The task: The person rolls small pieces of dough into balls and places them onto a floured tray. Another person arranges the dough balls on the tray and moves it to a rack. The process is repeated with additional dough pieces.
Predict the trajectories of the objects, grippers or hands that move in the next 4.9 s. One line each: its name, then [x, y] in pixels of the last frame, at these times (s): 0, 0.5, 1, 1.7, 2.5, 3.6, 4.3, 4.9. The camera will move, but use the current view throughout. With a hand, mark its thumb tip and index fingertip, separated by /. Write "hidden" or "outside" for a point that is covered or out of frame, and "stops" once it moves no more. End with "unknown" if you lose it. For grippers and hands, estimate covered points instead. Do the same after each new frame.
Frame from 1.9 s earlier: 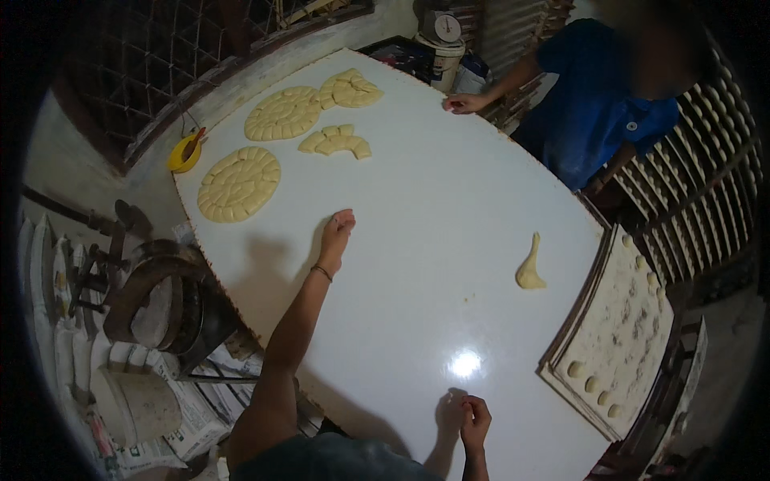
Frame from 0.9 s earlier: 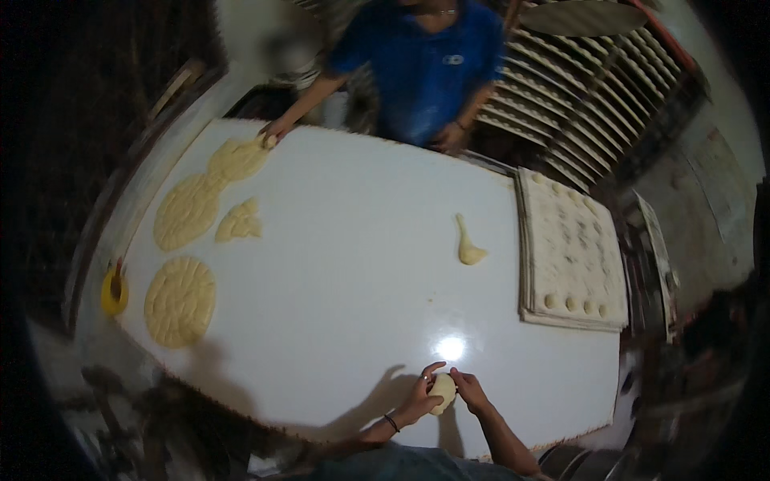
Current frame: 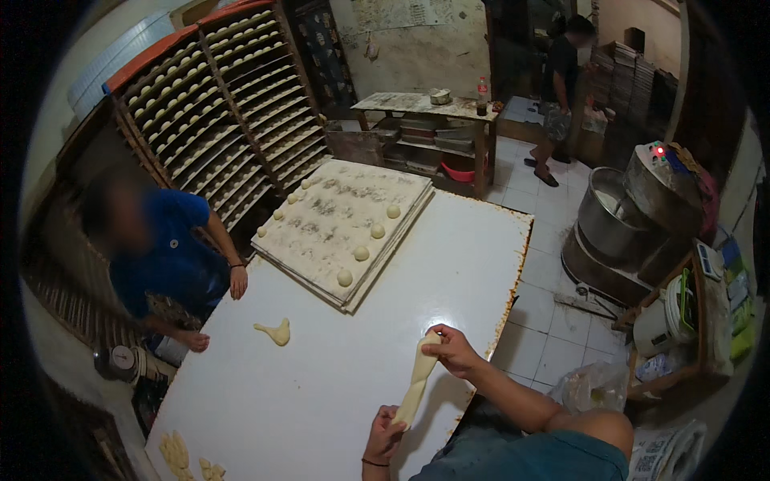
small dough ball: [407, 411] [384, 444] hidden hidden hidden hidden [340, 466] [405, 190]
small dough ball: [427, 351] [443, 374] hidden hidden hidden hidden [449, 231] [420, 179]
left hand: [404, 424]/[391, 416] [378, 428]/[371, 427] [374, 434]/[371, 435] [366, 424]/[365, 425] [350, 435]/[350, 437] [331, 430]/[330, 430] [331, 453]/[324, 460] [410, 198]/[402, 188]
right hand: [423, 348]/[423, 336] [442, 355]/[444, 343] [444, 375]/[445, 372] [446, 375]/[446, 373] [451, 369]/[453, 366] [438, 376]/[437, 373] [458, 230]/[449, 229] [426, 184]/[426, 173]

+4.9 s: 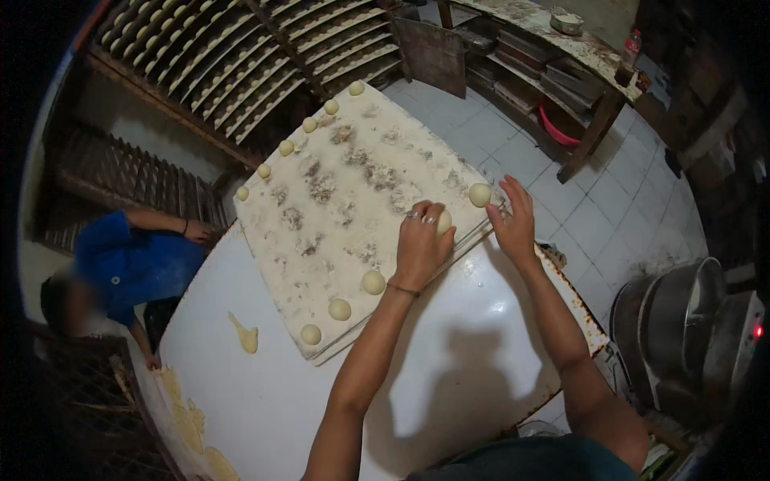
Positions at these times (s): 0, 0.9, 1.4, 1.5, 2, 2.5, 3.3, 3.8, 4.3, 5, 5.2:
small dough ball: hidden [199, 421] [199, 421] [201, 418] [246, 432] [290, 468] [286, 449] [275, 425] hidden hidden hidden
small dough ball: hidden [201, 414] [201, 414] [201, 414] [248, 438] outside hidden hidden hidden hidden hidden
left hand: [447, 236]/[439, 213] [313, 454]/[309, 451] [212, 418]/[211, 419] [206, 410]/[205, 412] [266, 425]/[258, 420] [303, 458]/[302, 452] [301, 440]/[300, 440] [290, 417]/[290, 420] [308, 436]/[308, 436] [307, 433]/[305, 433] [279, 423]/[281, 423]
right hand: [488, 209]/[498, 186] [341, 383]/[340, 382] [301, 418]/[304, 417] [296, 413]/[298, 411] [286, 427]/[292, 417] [387, 476]/[380, 464] [389, 456]/[388, 455] [394, 431]/[398, 431] [381, 449]/[382, 448] [379, 443]/[379, 443] [405, 437]/[406, 436]

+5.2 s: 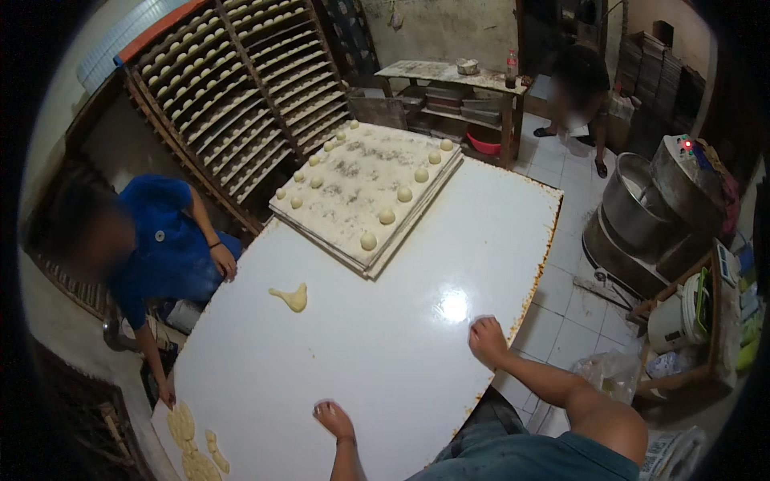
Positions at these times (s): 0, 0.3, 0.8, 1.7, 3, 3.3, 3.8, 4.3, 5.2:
small dough ball: hidden hidden hidden [317, 447] [340, 227] stops
small dough ball: hidden hidden hidden [424, 242] [359, 206] stops
small dough ball: [224, 465] [224, 465] [224, 465] [224, 465] [224, 465] [224, 465] [227, 456] [335, 413] [410, 406]
small dough ball: [218, 456] [218, 456] [218, 456] [218, 456] [218, 456] [218, 456] [223, 446] [354, 416] [501, 321]
left hand: [333, 403]/[335, 404] [340, 419]/[342, 420] [345, 401]/[343, 403] [324, 439]/[326, 441] [364, 338]/[354, 337] [302, 438]/[294, 440] [231, 451]/[222, 461] [346, 412]/[346, 404] [421, 407]/[415, 402]
right hand: [473, 331]/[473, 328] [473, 352]/[473, 349] [446, 349]/[447, 346] [427, 237]/[418, 236] [436, 252]/[431, 251] [379, 300]/[376, 299] [365, 370]/[365, 367] [360, 411]/[359, 397] [501, 334]/[496, 329]

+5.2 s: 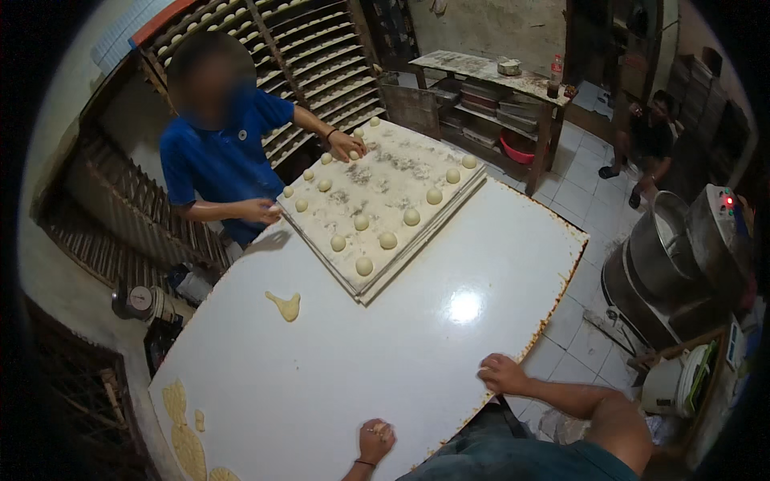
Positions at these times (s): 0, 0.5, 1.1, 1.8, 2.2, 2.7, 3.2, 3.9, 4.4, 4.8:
small dough ball: [380, 430] [357, 381] hidden hidden hidden hidden hidden [332, 396] [342, 296] [384, 202]
small dough ball: [487, 372] hidden hidden hidden hidden hidden hidden [487, 316] [406, 184] [406, 182]
left hand: [393, 432]/[387, 426] [359, 378]/[359, 379] [369, 401]/[368, 402] [366, 403]/[364, 405] [363, 400]/[362, 401] [343, 373]/[344, 376] [358, 400]/[357, 400] [330, 389]/[329, 387] [350, 293]/[343, 292] [391, 207]/[380, 193]
right hand: [486, 381]/[482, 376] [486, 315]/[486, 312] [489, 349]/[488, 346] [483, 351]/[484, 350] [485, 346]/[485, 344] [482, 312]/[483, 311] [466, 356]/[465, 354] [495, 306]/[486, 308] [408, 193]/[403, 177] [475, 234]/[473, 228]

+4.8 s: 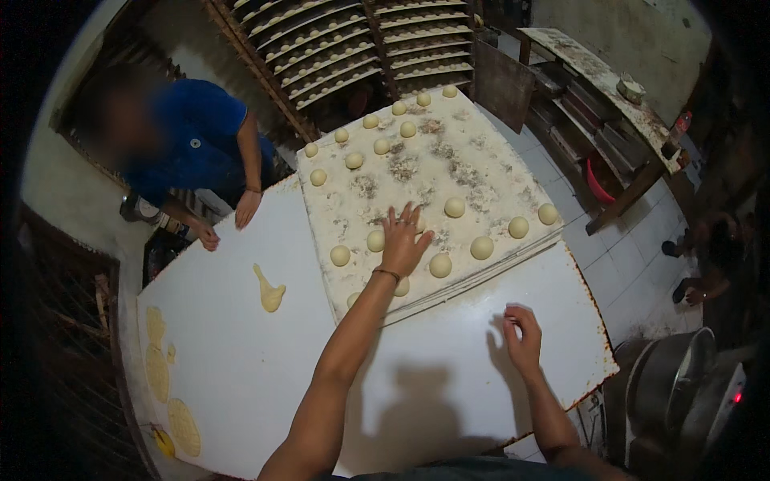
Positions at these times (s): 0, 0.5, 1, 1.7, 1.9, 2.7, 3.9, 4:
small dough ball: [171, 360] [171, 360] [171, 360] [218, 375] [271, 433] [278, 418] hidden hidden
small dough ball: [172, 350] [172, 350] [172, 350] [223, 371] [283, 424] hidden hidden hidden
left hand: [423, 231]/[417, 208] [347, 427]/[343, 419] [207, 380]/[202, 376] [238, 372]/[234, 365] [300, 433]/[296, 415] [295, 409]/[294, 412] [281, 411]/[279, 410] [273, 403]/[272, 403]
right hand: [505, 322]/[507, 312] [398, 364]/[396, 360] [293, 408]/[293, 406] [281, 402]/[288, 393] [297, 417]/[310, 409] [378, 430]/[379, 430] [377, 450]/[378, 450] [388, 447]/[389, 447]

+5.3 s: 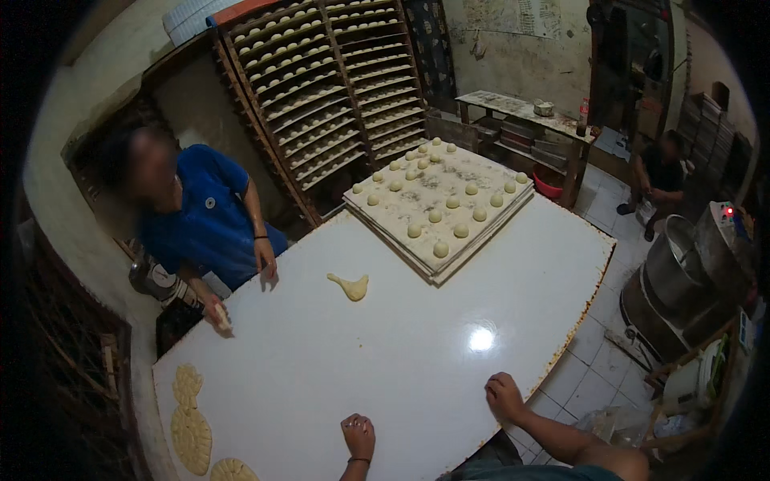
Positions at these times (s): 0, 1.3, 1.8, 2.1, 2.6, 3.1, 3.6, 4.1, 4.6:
small dough ball: hidden hidden [455, 197] [489, 174] [487, 178] stops
small dough ball: hidden [548, 224] [498, 165] [498, 173] stops
left hand: [367, 421]/[366, 422] [327, 433]/[323, 436] [460, 204]/[453, 194] [492, 183]/[486, 175] [502, 177]/[494, 172] [484, 181]/[476, 177] [489, 187]/[482, 180] [503, 180]/[501, 176] [470, 228]/[464, 225]
right hand: [488, 390]/[489, 388] [550, 224]/[544, 217] [499, 172]/[494, 161] [505, 172]/[500, 162] [501, 169]/[501, 170] stops

